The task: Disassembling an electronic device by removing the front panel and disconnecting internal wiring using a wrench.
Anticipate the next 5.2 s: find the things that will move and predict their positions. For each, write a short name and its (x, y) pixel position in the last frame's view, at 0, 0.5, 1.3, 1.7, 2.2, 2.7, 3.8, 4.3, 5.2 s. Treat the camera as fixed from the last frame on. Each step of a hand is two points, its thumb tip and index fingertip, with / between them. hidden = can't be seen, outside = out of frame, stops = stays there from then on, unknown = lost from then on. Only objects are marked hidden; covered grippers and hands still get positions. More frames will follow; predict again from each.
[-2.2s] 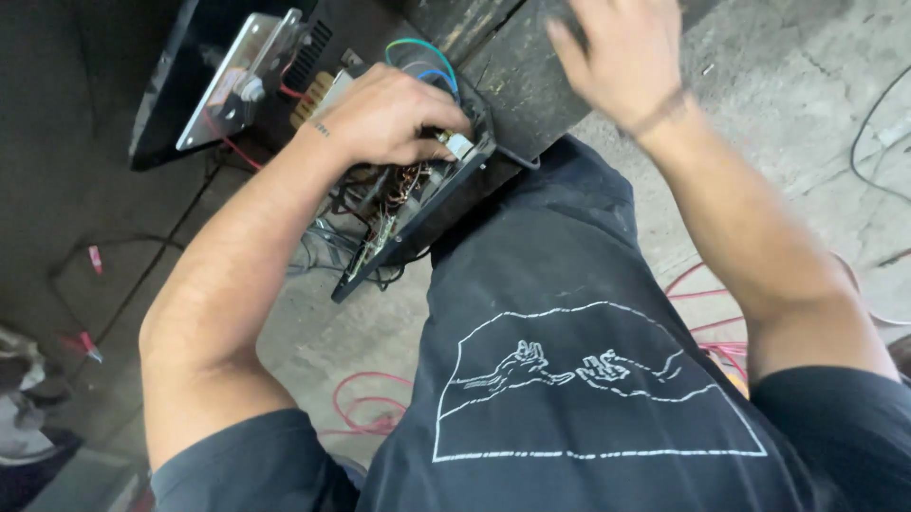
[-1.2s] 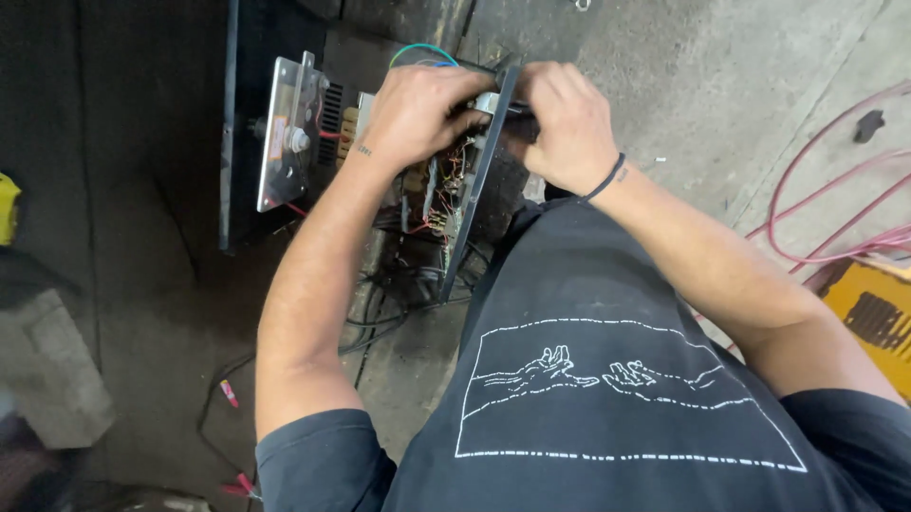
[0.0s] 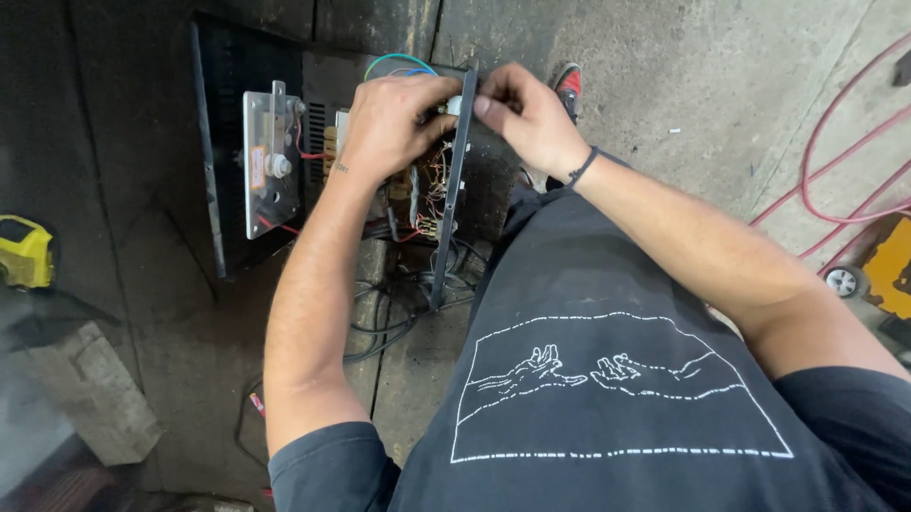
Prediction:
right hand: (477, 109)/(487, 105) (495, 128)/(484, 110) (474, 127)/(489, 102) (474, 125)/(489, 104) (477, 116)/(485, 104) (478, 118)/(485, 103) (475, 116)/(484, 95) (480, 104)/(482, 98) (465, 120)/(471, 113)

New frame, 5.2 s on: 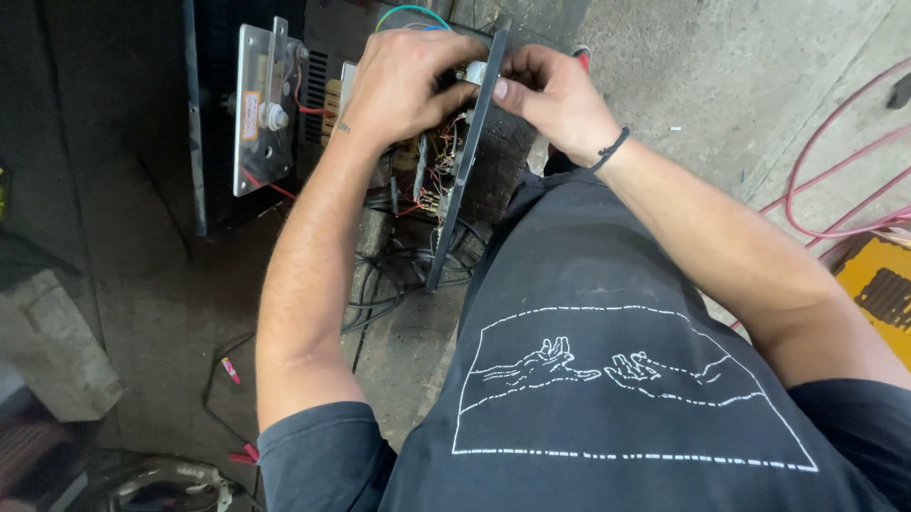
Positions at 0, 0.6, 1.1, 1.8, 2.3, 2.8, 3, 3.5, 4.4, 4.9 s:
small black plastic clip: hidden hidden hidden (509, 75) (517, 99) (521, 93) (524, 75) hidden hidden hidden
right hand: (488, 86)/(494, 79) (496, 69)/(499, 76) (496, 71)/(507, 81) (499, 98)/(512, 60) (500, 90)/(514, 71) (493, 86)/(527, 74) (500, 78)/(521, 67) (513, 57)/(504, 61) (505, 75)/(524, 64) (494, 93)/(508, 68)

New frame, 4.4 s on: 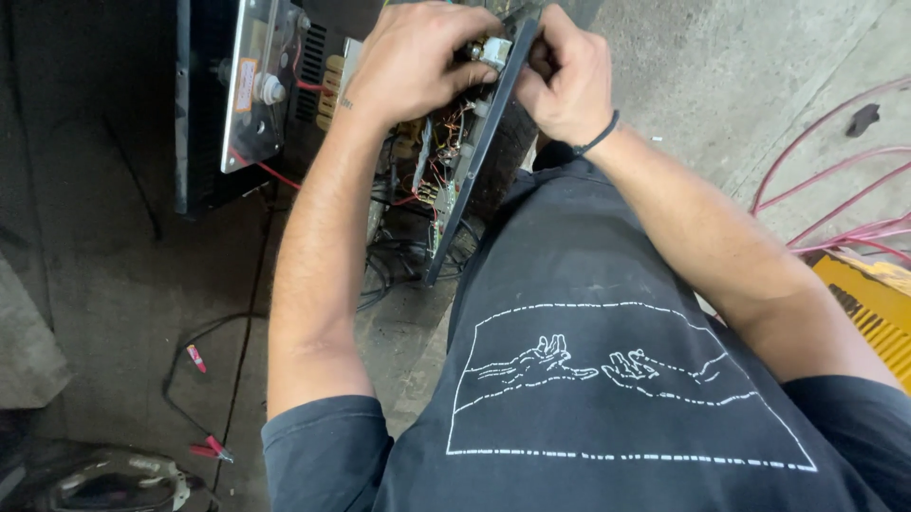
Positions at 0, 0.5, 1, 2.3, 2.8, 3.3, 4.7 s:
right hand: (519, 69)/(539, 60) (504, 87)/(521, 62) (519, 73)/(530, 51) (516, 63)/(510, 66) (518, 58)/(506, 65) (505, 87)/(516, 39) (514, 70)/(504, 72)

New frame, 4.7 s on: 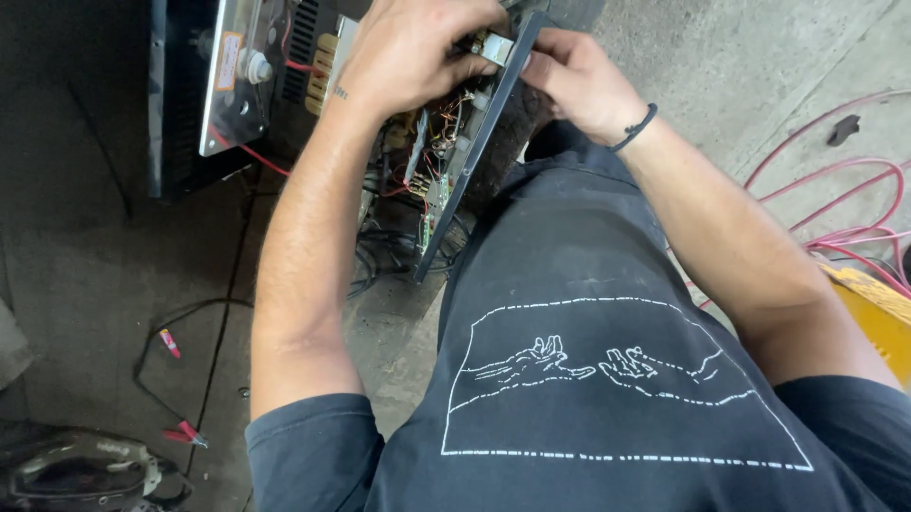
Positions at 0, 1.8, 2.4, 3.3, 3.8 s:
small metal plate with a hole: hidden hidden (576, 66) (761, 185) (877, 152)
right hand: (516, 59)/(505, 61) (528, 59)/(509, 56) (592, 59)/(561, 88) (772, 193)/(759, 194) (890, 154)/(885, 155)

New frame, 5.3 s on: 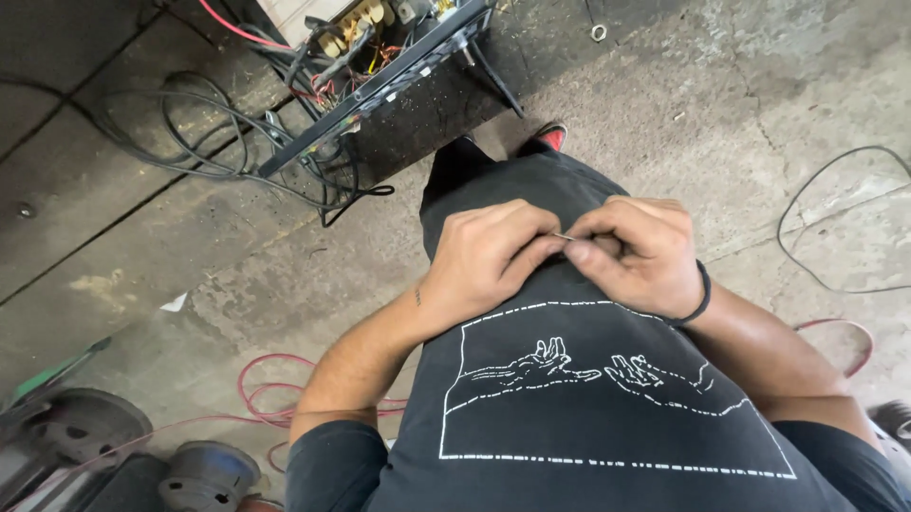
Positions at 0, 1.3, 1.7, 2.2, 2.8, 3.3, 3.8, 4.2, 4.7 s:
small metal plate with a hole: (564, 236) (544, 224) (546, 209) (541, 221) (552, 222) (571, 282) (555, 270) stops
small black plastic clip: hidden hidden hidden (538, 235) (563, 226) hidden hidden hidden hidden
left hand: (561, 237)/(559, 234) (535, 222)/(538, 221) (539, 201)/(534, 215) (531, 208)/(518, 237) (539, 217)/(531, 241) (557, 272)/(545, 271) (526, 269)/(542, 266) (545, 270)/(548, 265) (540, 268)/(546, 270)
right hand: (568, 243)/(572, 236) (556, 229)/(556, 218) (547, 212)/(555, 206) (550, 225)/(553, 220) (555, 234)/(561, 227) (584, 283)/(579, 272) (569, 270)/(565, 269) (563, 279)/(557, 277) (559, 275)/(553, 273)

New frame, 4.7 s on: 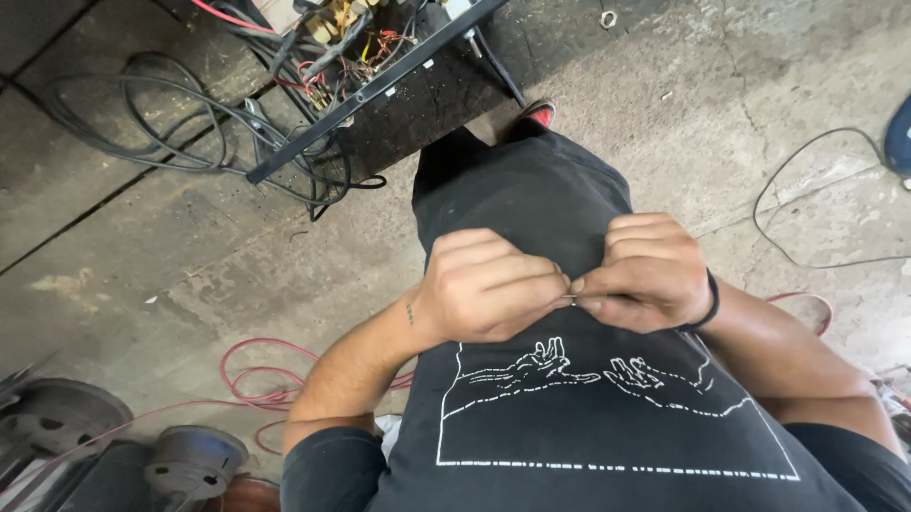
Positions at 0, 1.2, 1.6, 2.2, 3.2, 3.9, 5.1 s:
silver toggle switch: (455, 6) (455, 6) (455, 6) (455, 6) (455, 6) (455, 6) outside
black front panel: (377, 88) (377, 88) (377, 88) (377, 88) (377, 88) (377, 88) (385, 68)
small metal plate with a hole: (572, 297) (577, 293) (577, 269) (573, 288) (594, 153) hidden hidden
small black plastic clip: hidden hidden hidden hidden (523, 171) (573, 39) outside
left hand: (564, 297)/(567, 294) (547, 297)/(553, 303) (553, 273)/(559, 266) (559, 272)/(553, 281) (509, 183)/(509, 177) (564, 52)/(560, 59) (392, 102)/(391, 97)
right hand: (578, 298)/(571, 293) (587, 276)/(577, 275) (579, 271)/(577, 259) (578, 290)/(585, 281) (548, 156)/(549, 113) outside outside

